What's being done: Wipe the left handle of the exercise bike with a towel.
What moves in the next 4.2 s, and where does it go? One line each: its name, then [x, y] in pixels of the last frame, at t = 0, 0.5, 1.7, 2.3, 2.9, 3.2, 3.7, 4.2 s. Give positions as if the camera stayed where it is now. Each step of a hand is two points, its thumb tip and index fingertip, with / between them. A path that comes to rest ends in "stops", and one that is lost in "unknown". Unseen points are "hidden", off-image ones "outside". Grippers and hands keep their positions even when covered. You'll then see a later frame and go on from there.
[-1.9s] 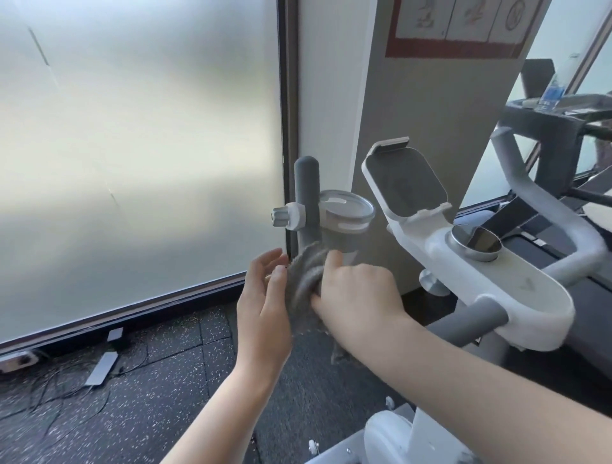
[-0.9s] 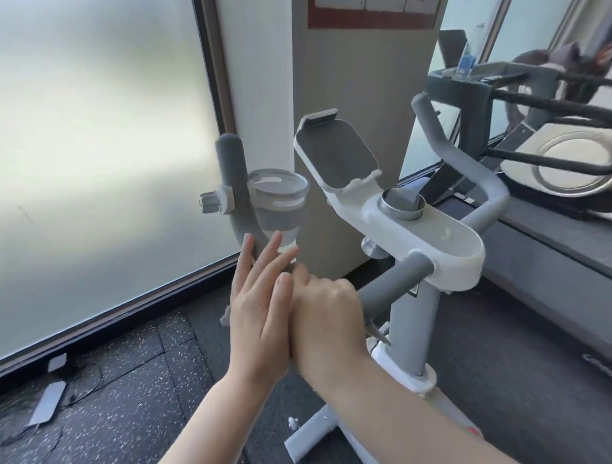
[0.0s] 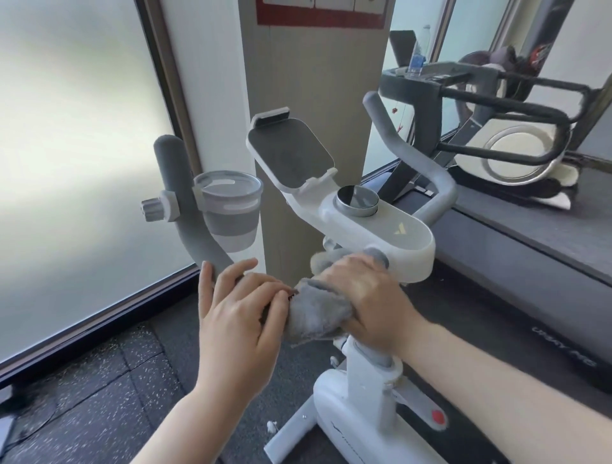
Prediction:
gray towel: [318, 308] [289, 327] [215, 243] [219, 281] [215, 273] [268, 316] [334, 301] [353, 343]
left hand: [276, 289]/[289, 300] [229, 279]/[255, 251] [180, 255]/[188, 226] [145, 261]/[166, 230] [171, 258]/[189, 227] [233, 259]/[254, 238] [261, 278]/[279, 275] [255, 275]/[275, 253]
right hand: [320, 295]/[317, 283] [303, 333]/[301, 304] [191, 281]/[217, 235] [164, 218]/[195, 232] [201, 286]/[227, 247] [267, 312]/[275, 304] [341, 268]/[336, 274] [276, 291]/[296, 309]

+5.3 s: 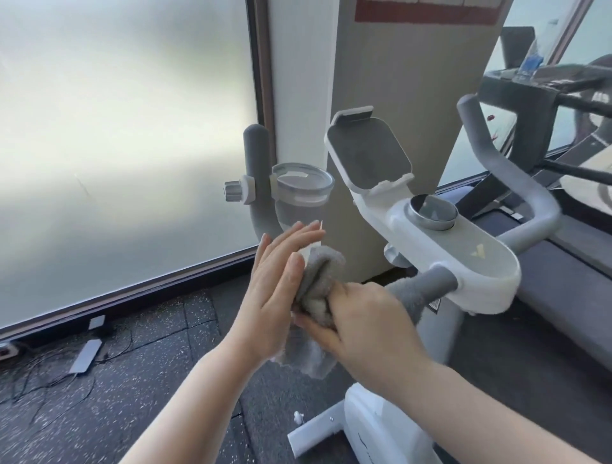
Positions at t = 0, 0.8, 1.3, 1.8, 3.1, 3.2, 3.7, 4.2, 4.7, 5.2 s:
gray towel: [318, 301] [280, 228] [311, 318] [373, 303] [413, 303] [392, 307] [392, 311] [395, 325] [328, 319] [303, 323]
left hand: [298, 251]/[323, 234] [246, 225]/[264, 204] [299, 253]/[325, 246] [346, 269]/[332, 299] [344, 283]/[329, 307] [345, 283]/[331, 305] [348, 285]/[340, 305] [335, 281]/[342, 286] [271, 261]/[291, 241] [262, 229]/[275, 212]
right hand: [294, 311]/[326, 311] [257, 244]/[280, 221] [285, 284]/[307, 284] [395, 279]/[393, 278] [399, 290]/[477, 301] [406, 290]/[471, 274] [417, 292]/[424, 278] [395, 268]/[408, 294] [305, 334]/[342, 316] [256, 252]/[262, 246]

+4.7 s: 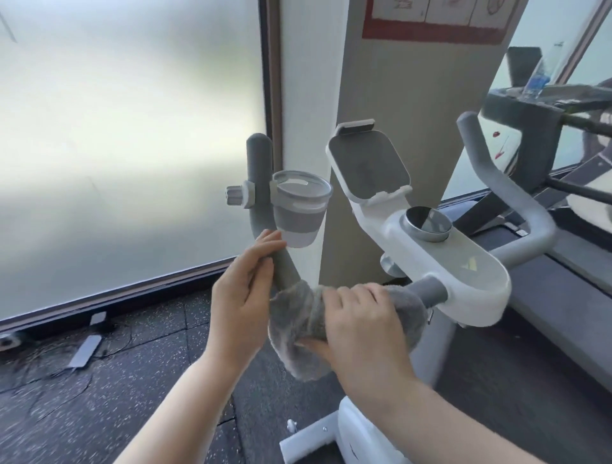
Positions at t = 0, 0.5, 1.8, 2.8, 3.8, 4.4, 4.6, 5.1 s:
gray towel: [320, 323] [296, 326] [258, 202] [250, 199] [264, 195] [263, 204] [258, 196] [255, 195]
left hand: [267, 264]/[287, 246] [260, 233]/[273, 218] [228, 175]/[253, 191] [217, 160]/[252, 160] [219, 162]/[252, 162] [219, 163]/[254, 175] [217, 170]/[249, 190] [219, 170]/[250, 186]
right hand: [297, 337]/[334, 322] [253, 255]/[260, 250] [234, 129]/[245, 136] [236, 143]/[244, 142] [240, 121]/[256, 153] [229, 146]/[245, 154] [237, 123]/[246, 150] [238, 137]/[247, 148]

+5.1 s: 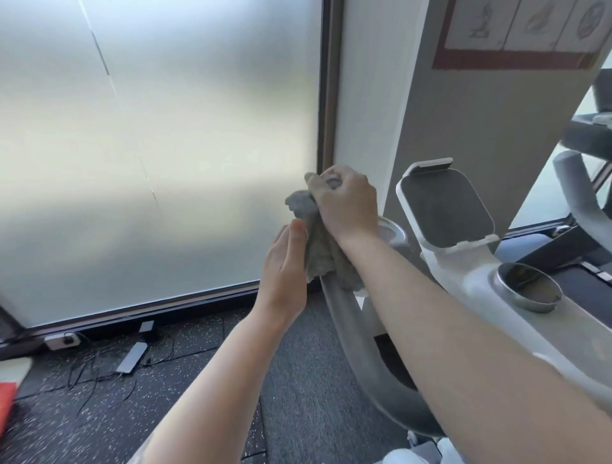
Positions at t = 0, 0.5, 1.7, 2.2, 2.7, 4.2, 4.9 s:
gray towel: [323, 239] [343, 239] [328, 291] [323, 289] [340, 329] [546, 337] [593, 353]
left hand: [294, 218]/[324, 234] [296, 224]/[326, 224] [297, 306]/[313, 280] [297, 328]/[311, 297] [309, 282]/[339, 266] [499, 364]/[489, 362] [474, 378]/[488, 384]
right hand: [312, 179]/[319, 191] [313, 175]/[330, 195] [313, 273]/[319, 281] [314, 287]/[340, 268] [344, 272]/[353, 279] [563, 310]/[560, 311] [535, 365]/[546, 334]

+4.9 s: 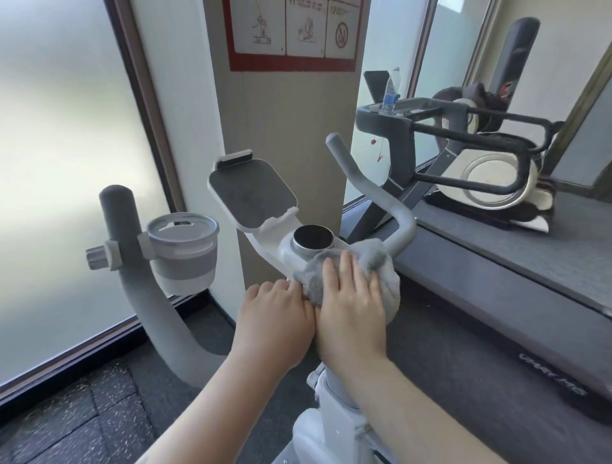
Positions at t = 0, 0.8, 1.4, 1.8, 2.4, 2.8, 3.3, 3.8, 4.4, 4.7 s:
gray towel: [352, 273] [318, 257] [308, 234] [302, 249] [315, 253] [349, 318] [282, 342] [277, 368] [326, 326] [238, 371]
left hand: [290, 324]/[292, 324] [285, 329]/[289, 317] [289, 304]/[292, 292] [292, 334]/[291, 330] [315, 294]/[297, 316] [257, 311]/[259, 326] [181, 334]/[201, 316] [177, 337]/[199, 316] [177, 336]/[205, 314] [177, 341]/[207, 308]
right hand: [320, 295]/[330, 270] [328, 265]/[292, 241] [305, 230]/[291, 211] [305, 244]/[295, 217] [328, 257]/[309, 224] [273, 329]/[271, 307] [195, 362]/[208, 311] [197, 356]/[202, 347] [295, 300]/[293, 316] [239, 330]/[243, 336]

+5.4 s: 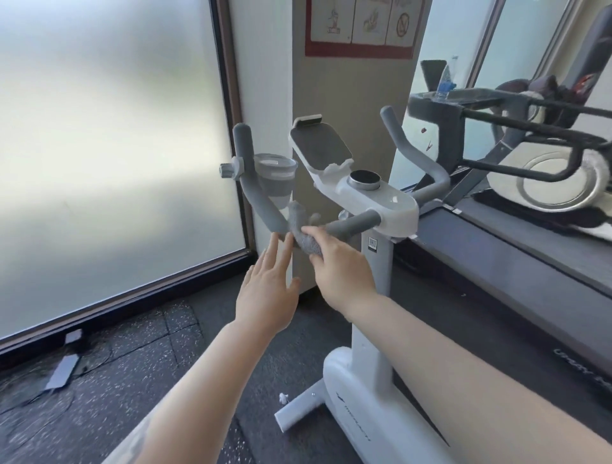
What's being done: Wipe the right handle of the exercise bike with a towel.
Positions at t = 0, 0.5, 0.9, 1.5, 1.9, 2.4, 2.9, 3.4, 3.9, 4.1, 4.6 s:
gray towel: [308, 234] outside outside hidden hidden hidden outside outside outside outside [544, 247]
left hand: [296, 275]/[289, 233] outside outside outside unknown
right hand: [313, 251]/[302, 224] outside outside unknown

